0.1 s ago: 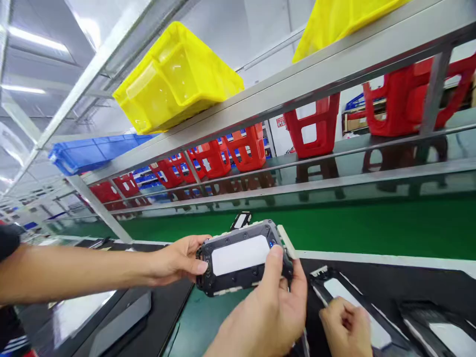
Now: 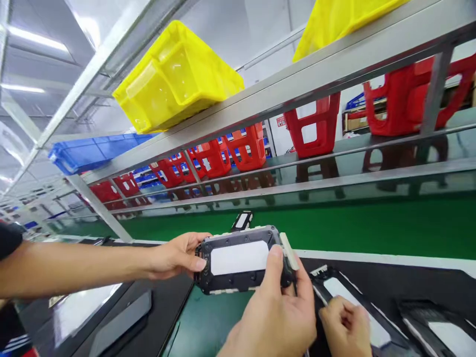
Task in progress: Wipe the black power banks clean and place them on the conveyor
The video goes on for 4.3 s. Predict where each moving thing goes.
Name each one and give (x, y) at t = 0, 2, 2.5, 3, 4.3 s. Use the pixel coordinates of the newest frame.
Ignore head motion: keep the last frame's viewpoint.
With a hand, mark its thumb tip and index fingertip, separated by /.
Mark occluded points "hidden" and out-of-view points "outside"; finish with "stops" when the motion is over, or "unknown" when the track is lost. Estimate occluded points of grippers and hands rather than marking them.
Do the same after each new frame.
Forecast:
black power bank with white panel: (242, 260) hidden outside outside outside

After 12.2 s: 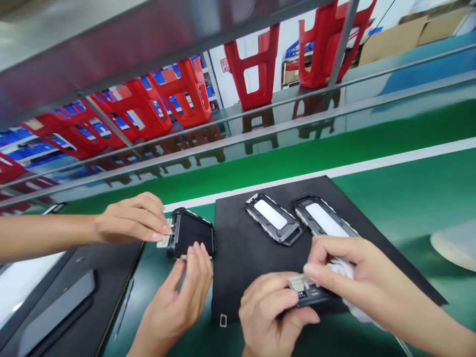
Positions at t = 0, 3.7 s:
black power bank with white panel: (312, 296) (333, 312)
white wiping cloth: (345, 281) (383, 350)
left hand: (258, 272)/(250, 250) outside/(324, 340)
right hand: (299, 262)/(320, 287) (330, 269)/(308, 271)

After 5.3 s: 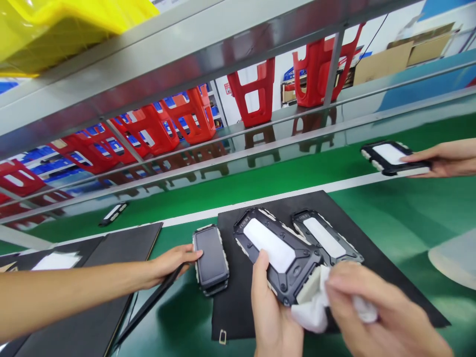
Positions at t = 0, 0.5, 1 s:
black power bank with white panel: (275, 253) (277, 265) (295, 273)
white wiping cloth: (318, 305) (333, 299) (345, 263)
left hand: (268, 249)/(281, 242) (260, 255)/(258, 244) (291, 305)/(278, 287)
right hand: (323, 299)/(318, 307) (313, 252)/(315, 255) (320, 240)/(311, 233)

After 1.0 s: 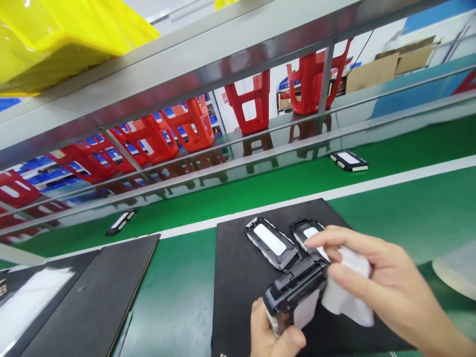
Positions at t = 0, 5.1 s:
white wiping cloth: (348, 286) (293, 313)
right hand: (322, 261)/(312, 251) (279, 314)/(271, 349)

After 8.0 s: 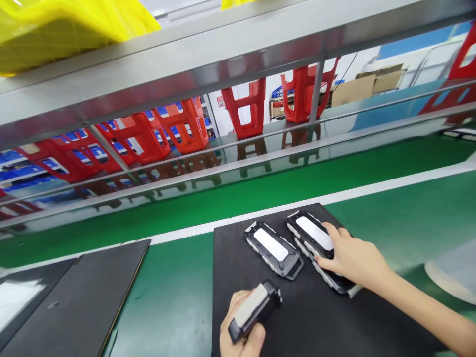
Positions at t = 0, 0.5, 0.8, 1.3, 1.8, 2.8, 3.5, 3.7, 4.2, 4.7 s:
black power bank with white panel: (255, 310) (280, 303) (274, 303) (276, 301) (278, 304) (283, 312) (286, 317) (282, 317) (290, 324) (299, 331)
white wiping cloth: hidden (330, 325) (311, 334) (316, 336) (318, 343) (332, 353) (324, 345) (324, 342) outside outside
left hand: (262, 325)/(262, 299) (286, 316)/(282, 290) (251, 290)/(267, 289) (263, 282)/(274, 291) (268, 290)/(279, 307) (266, 301)/(280, 311) (265, 304)/(283, 317) (278, 318)/(273, 300) (285, 326)/(284, 303) (301, 350)/(322, 352)
right hand: (317, 250)/(323, 224) (303, 278)/(280, 270) (276, 273)/(273, 294) (274, 275)/(277, 293) (279, 284)/(284, 295) (281, 292)/(287, 304) (286, 289)/(288, 308) (287, 286)/(286, 303) (279, 338)/(243, 326) (299, 267)/(290, 294)

